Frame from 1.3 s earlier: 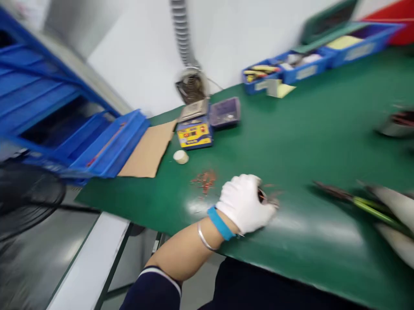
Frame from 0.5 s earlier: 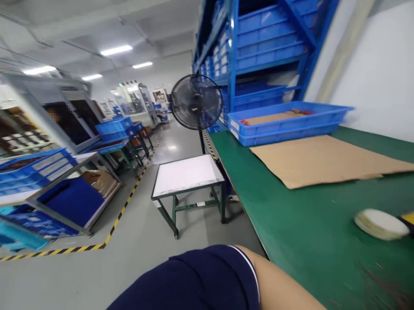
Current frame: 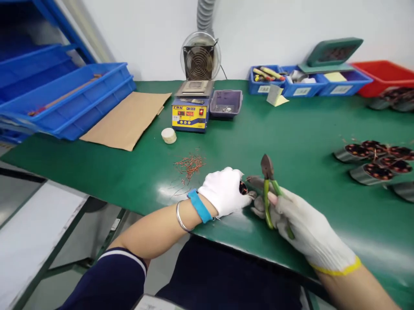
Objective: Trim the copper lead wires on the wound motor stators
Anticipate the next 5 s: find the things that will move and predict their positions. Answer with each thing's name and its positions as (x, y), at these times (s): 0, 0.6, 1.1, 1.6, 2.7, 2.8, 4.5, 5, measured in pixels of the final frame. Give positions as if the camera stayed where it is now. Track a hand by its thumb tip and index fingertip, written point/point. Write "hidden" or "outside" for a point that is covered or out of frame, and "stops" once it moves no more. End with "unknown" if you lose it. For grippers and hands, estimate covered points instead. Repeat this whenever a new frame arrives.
green-handled cutting pliers: (272, 194) (338, 193) (298, 218) (294, 218) (284, 209) (288, 209) (293, 218) (288, 214)
left hand: (251, 196)/(238, 185) (250, 198)/(234, 183) (252, 192)/(245, 179) (252, 191)/(245, 179) (252, 193)/(244, 181) (252, 193)/(244, 181) (250, 188)/(246, 183) (249, 186)/(249, 190)
right hand: (265, 191)/(255, 183) (313, 189)/(295, 169) (299, 225)/(271, 215) (282, 220)/(269, 219) (271, 212)/(264, 207) (275, 211)/(271, 213) (284, 222)/(270, 220) (282, 219)/(263, 212)

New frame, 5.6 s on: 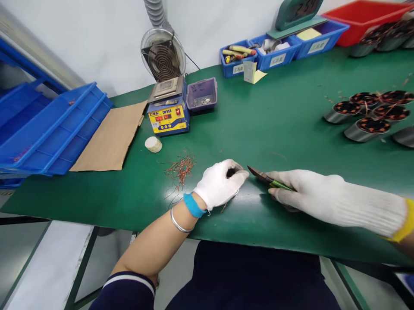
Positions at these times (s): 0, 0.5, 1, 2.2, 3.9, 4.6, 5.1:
green-handled cutting pliers: (275, 183) (290, 175) (290, 175) (396, 184) outside stops
copper-wound motor stator: (228, 183) (226, 186) outside hidden hidden hidden hidden
left hand: (244, 170)/(242, 172) (216, 140)/(213, 143) (243, 152)/(228, 150) (238, 156)/(234, 154) (166, 202)/(151, 191) (161, 204)/(150, 193) (160, 204)/(148, 195)
right hand: (267, 194)/(262, 186) (228, 200)/(227, 190) outside (360, 191)/(361, 169) unknown

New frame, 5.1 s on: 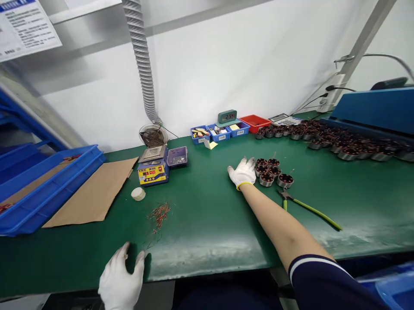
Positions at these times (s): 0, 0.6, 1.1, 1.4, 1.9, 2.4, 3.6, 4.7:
folded yellow sticky note: (210, 144) (210, 144) (210, 144) (210, 144) (210, 144) (210, 144) (197, 157) (194, 164)
left hand: (138, 250)/(127, 243) (136, 264)/(123, 255) (200, 216)/(186, 199) (214, 210)/(207, 194) (216, 212)/(208, 196) (219, 211)/(210, 196) (220, 209)/(210, 195) (220, 209)/(203, 192)
right hand: (230, 166)/(243, 157) (234, 153)/(239, 148) (227, 171)/(228, 162) (239, 147)/(247, 141) (226, 149)/(229, 145) (220, 154)/(221, 153) (209, 170)/(203, 161) (205, 196)/(195, 182)

